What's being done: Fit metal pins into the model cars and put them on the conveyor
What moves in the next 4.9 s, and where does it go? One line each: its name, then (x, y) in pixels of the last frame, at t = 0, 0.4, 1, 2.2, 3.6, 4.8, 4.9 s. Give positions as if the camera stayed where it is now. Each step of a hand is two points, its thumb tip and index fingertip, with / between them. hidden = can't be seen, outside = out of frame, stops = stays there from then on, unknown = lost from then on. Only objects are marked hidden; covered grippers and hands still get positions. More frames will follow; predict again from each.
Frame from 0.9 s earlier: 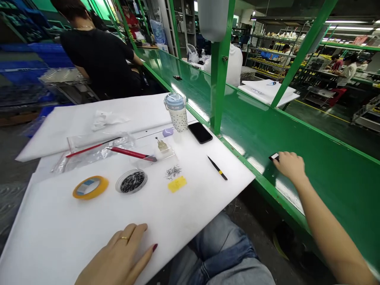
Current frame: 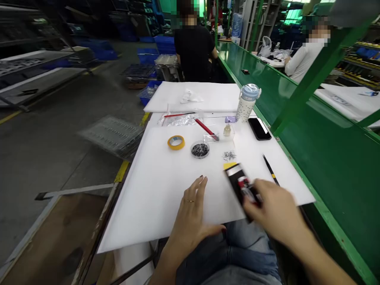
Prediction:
red and white model car on black base: (244, 190) (216, 196) (217, 193) stops
black tweezers with yellow band: (271, 170) (271, 170) (271, 170) (271, 170) (276, 166) (250, 146) (249, 147)
thin glue applicator needle: (229, 123) (229, 123) (232, 176) (235, 127) (227, 121) stops
left hand: (221, 220)/(207, 179) (220, 228)/(213, 180) (222, 225)/(211, 180) (224, 219)/(210, 179) (218, 227)/(211, 180) (220, 221)/(211, 180) (221, 220)/(211, 180)
right hand: (254, 191)/(259, 194) (229, 143)/(234, 147) (244, 154)/(247, 162) (244, 115)/(249, 124) (283, 172)/(286, 174) (237, 151)/(242, 151) (237, 151)/(242, 151)

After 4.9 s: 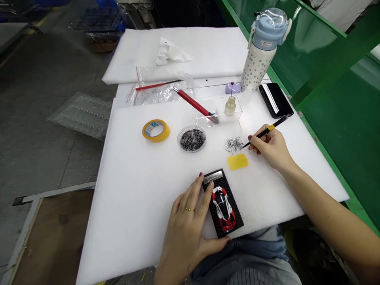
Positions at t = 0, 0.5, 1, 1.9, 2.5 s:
black tweezers with yellow band: (265, 131) (268, 133) (278, 176) (271, 170) (285, 203)
left hand: (228, 229)/(212, 184) (225, 230)/(212, 184) (229, 229)/(213, 183) (230, 229)/(212, 183) (241, 232)/(213, 186)
right hand: (248, 139)/(255, 139) (247, 136)/(255, 140) (254, 172)/(262, 175) (249, 167)/(256, 171) (252, 193)/(264, 202)

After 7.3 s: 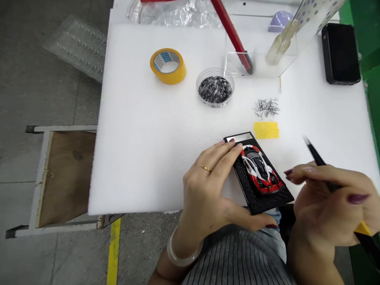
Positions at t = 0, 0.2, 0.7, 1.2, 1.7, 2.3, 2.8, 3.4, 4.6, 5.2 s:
red and white model car on black base: (259, 172) (264, 172) (261, 183) (260, 182) (267, 176) (264, 187) (265, 185) (264, 185) (272, 183) (268, 182)
black tweezers with yellow band: hidden (325, 205) (313, 200) (311, 197) (328, 185) (317, 195) (313, 197) (312, 195) (323, 189) (322, 187)
left hand: (282, 216)/(244, 148) (291, 212)/(249, 154) (255, 194)/(248, 170) (261, 189)/(251, 169) (265, 191)/(249, 166) (250, 193)/(252, 179) (258, 201)/(266, 191) (252, 189)/(269, 191) (269, 194)/(264, 177) (277, 201)/(252, 167)

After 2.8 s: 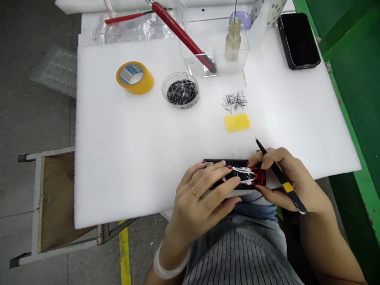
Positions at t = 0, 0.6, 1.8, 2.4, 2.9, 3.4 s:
red and white model car on black base: (239, 174) (239, 173) (242, 170) (238, 170) (242, 164) outside
black tweezers with yellow band: (281, 177) (281, 176) (287, 168) (286, 166) (293, 159) outside
left hand: (235, 191)/(237, 179) (228, 180)/(243, 179) (240, 181)/(233, 165) (244, 186)/(222, 159) (240, 191)/(213, 149) (215, 173)/(215, 164)
right hand: (257, 183)/(264, 171) (258, 185)/(264, 172) (257, 173)/(269, 158) (257, 171)/(266, 156) (263, 165)/(272, 152) outside

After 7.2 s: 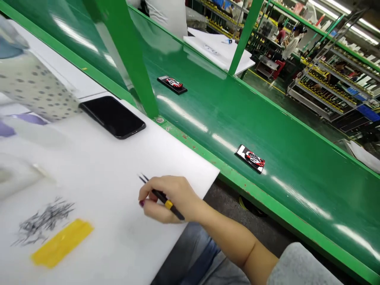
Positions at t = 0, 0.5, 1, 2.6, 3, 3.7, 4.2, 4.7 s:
red and white model car on black base: (250, 158) (250, 158) (250, 158) (194, 167) (135, 249) (135, 250) (136, 255) (136, 254)
black tweezers with yellow band: (163, 199) (170, 194) (112, 175) (204, 206) outside outside (115, 275) (111, 269)
right hand: (146, 205)/(142, 204) (150, 200)/(146, 201) (53, 184)/(57, 178) (171, 216)/(192, 198) outside unknown

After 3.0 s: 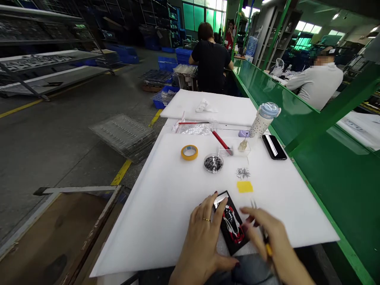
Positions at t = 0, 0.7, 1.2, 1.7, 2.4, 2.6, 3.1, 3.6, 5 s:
red and white model car on black base: (232, 222) (232, 223) (231, 226) (231, 226) (233, 226) (235, 224) (234, 224) (235, 224) (225, 238)
black tweezers with yellow band: (264, 234) (285, 163) (277, 224) (284, 219) (271, 156) (256, 210) (282, 206) (277, 215) (262, 156)
thin glue applicator needle: (246, 138) (262, 142) (250, 212) (252, 208) (252, 145) (247, 139) stops
left hand: (230, 264)/(225, 201) (229, 253)/(226, 197) (230, 253)/(225, 198) (230, 257)/(225, 198) (227, 261)/(221, 198) (229, 260)/(220, 197) (228, 259)/(220, 197) (229, 259)/(220, 197) (225, 255)/(221, 197)
right hand: (247, 215)/(241, 207) (263, 146)/(265, 155) (258, 201)/(259, 215) (265, 194)/(264, 208) (252, 147)/(255, 149) (237, 205)/(241, 207) (257, 198)/(262, 203) (249, 206)/(257, 212) (246, 160)/(253, 160)

